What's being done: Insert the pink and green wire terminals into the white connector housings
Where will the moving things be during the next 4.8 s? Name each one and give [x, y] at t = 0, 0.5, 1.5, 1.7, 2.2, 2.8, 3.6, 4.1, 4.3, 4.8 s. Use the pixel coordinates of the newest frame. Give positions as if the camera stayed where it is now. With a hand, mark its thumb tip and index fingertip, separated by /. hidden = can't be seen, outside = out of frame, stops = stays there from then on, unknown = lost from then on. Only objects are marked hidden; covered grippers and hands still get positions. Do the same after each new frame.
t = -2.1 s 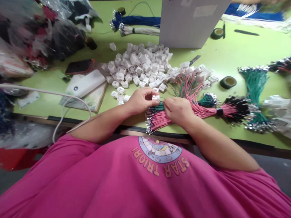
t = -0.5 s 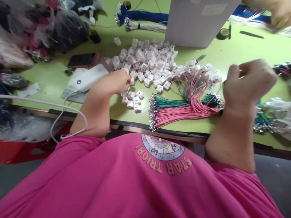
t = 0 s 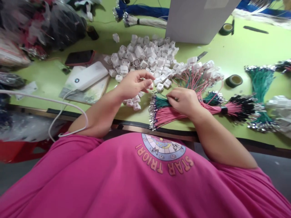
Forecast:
white connector housing: [150, 84] [158, 91] [158, 89] [157, 89] [157, 90] [158, 91] [160, 95] [193, 66] [223, 68] hidden
left hand: [153, 83]/[153, 81] [165, 95]/[162, 89] [159, 95]/[159, 89] [160, 96]/[159, 88] [162, 96]/[160, 89] [162, 96]/[159, 88] [165, 101]/[161, 93] [160, 114]/[159, 114] [160, 118]/[157, 119] [142, 95]/[143, 93]
right hand: [169, 96]/[166, 99] [172, 94]/[169, 98] [162, 116]/[161, 119] [163, 115]/[162, 119] [166, 98]/[164, 100] [171, 95]/[170, 100] [167, 100]/[164, 104] [201, 73]/[196, 77] [231, 74]/[224, 79] [163, 98]/[162, 99]

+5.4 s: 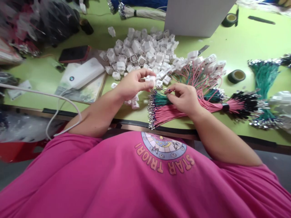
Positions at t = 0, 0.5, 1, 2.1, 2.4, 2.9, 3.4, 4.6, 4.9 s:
white connector housing: [151, 81] [156, 86] [156, 87] [157, 89] [157, 89] [158, 91] [158, 90] [230, 55] [228, 56]
left hand: [155, 86]/[155, 78] [158, 92]/[159, 84] [159, 94]/[159, 85] [161, 94]/[160, 86] [162, 95]/[159, 87] [162, 97]/[160, 90] [164, 97]/[161, 89] [162, 104]/[168, 97] [118, 30]/[109, 14]
right hand: [169, 95]/[166, 95] [169, 92]/[170, 95] [169, 93]/[168, 96] [169, 94]/[167, 99] [168, 95]/[167, 101] [166, 97]/[165, 102] [166, 96]/[164, 100] [230, 62]/[232, 63] [228, 64]/[232, 61]

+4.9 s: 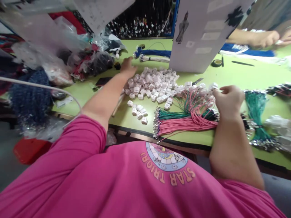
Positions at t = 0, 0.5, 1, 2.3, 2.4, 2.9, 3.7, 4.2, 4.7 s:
small bunch of pink wires: hidden hidden hidden hidden hidden hidden [169, 115] [175, 107] [172, 108]
left hand: [138, 69]/[134, 61] [144, 74]/[141, 74] [140, 85]/[140, 79] [167, 112]/[165, 108] [166, 113]/[165, 108] [165, 111]/[164, 107] [164, 111]/[163, 106] [165, 110]/[163, 106] [167, 111]/[164, 107]
right hand: [215, 92]/[218, 90] [171, 114]/[168, 116] [172, 113]/[170, 114] [172, 112]/[172, 116] [171, 111]/[171, 116] [169, 111]/[168, 113] [168, 118]/[169, 117] [171, 113]/[173, 115] [171, 113]/[172, 116]

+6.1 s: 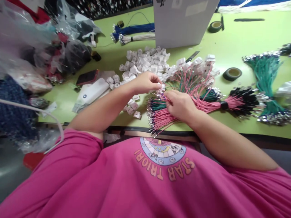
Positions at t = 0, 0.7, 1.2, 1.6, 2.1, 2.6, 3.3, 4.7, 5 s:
white connector housing: [162, 87] [167, 72] hidden hidden hidden hidden hidden hidden hidden
white connector housing: hidden hidden [152, 93] [154, 97] [155, 95] [158, 99] [155, 111] [154, 97] [154, 97]
small bunch of pink wires: [165, 97] [162, 98] [164, 95] [170, 91] [167, 93] [164, 96] [159, 97] [168, 91] [166, 93]
left hand: [162, 89]/[161, 87] [167, 80]/[169, 74] [150, 98]/[153, 93] [159, 102]/[156, 95] [158, 100]/[156, 92] [161, 105]/[158, 98] [156, 115]/[157, 111] [159, 103]/[156, 95] [158, 104]/[155, 96]
right hand: [167, 100]/[163, 99] [162, 105]/[164, 107] [162, 102]/[164, 104] [166, 99]/[167, 102] [167, 101]/[168, 105] [164, 101]/[168, 106] [162, 99]/[163, 102] [165, 97]/[167, 102] [165, 99]/[169, 104]

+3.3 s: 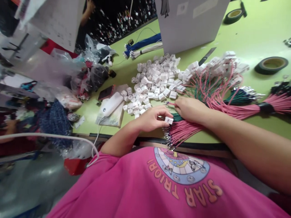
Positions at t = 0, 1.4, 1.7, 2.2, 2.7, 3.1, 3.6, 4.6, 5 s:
white connector housing: [169, 121] [167, 107] [166, 107] [170, 106] [177, 75] hidden hidden hidden hidden
white connector housing: hidden hidden hidden hidden hidden hidden [161, 105] [169, 106] [172, 108]
small bunch of pink wires: [172, 104] [181, 98] [180, 100] [178, 100] [172, 109] [179, 103] [184, 98] [183, 98] [181, 100]
left hand: [171, 126]/[171, 120] [173, 112]/[168, 104] [172, 113]/[168, 105] [174, 110]/[171, 103] [174, 82]/[178, 76] [160, 101]/[163, 99] [168, 100]/[166, 102] [171, 106]/[170, 103] [177, 114]/[175, 106]
right hand: [176, 106]/[177, 109] [179, 105]/[181, 110] [179, 107]/[184, 112] [179, 103]/[183, 110] [176, 114]/[175, 117] [176, 111]/[174, 112] [176, 108]/[178, 108] [183, 106]/[181, 109] [179, 108]/[180, 111]

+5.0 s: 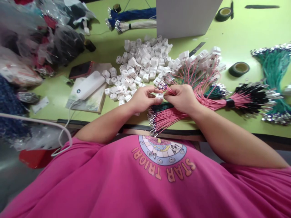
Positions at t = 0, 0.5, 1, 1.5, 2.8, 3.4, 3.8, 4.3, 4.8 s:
white connector housing: [159, 96] [154, 90] [154, 91] [157, 95] hidden hidden hidden hidden hidden
white connector housing: hidden hidden hidden hidden hidden [152, 91] [156, 96] [152, 90] [153, 91]
small bunch of pink wires: [169, 89] [174, 86] [172, 87] [170, 91] [164, 93] [171, 87] [168, 90] [171, 85] [174, 88]
left hand: [164, 102]/[163, 94] [158, 93]/[156, 87] [160, 95]/[155, 88] [161, 101]/[156, 92] [148, 89]/[144, 87] [158, 97]/[155, 89] [160, 102]/[159, 93] [158, 95]/[155, 87] [158, 96]/[155, 88]
right hand: [167, 97]/[167, 100] [168, 92]/[167, 95] [166, 93]/[167, 99] [164, 97]/[166, 102] [161, 101]/[161, 102] [165, 94]/[167, 97] [163, 95]/[167, 99] [169, 92]/[170, 92] [168, 95]/[171, 97]

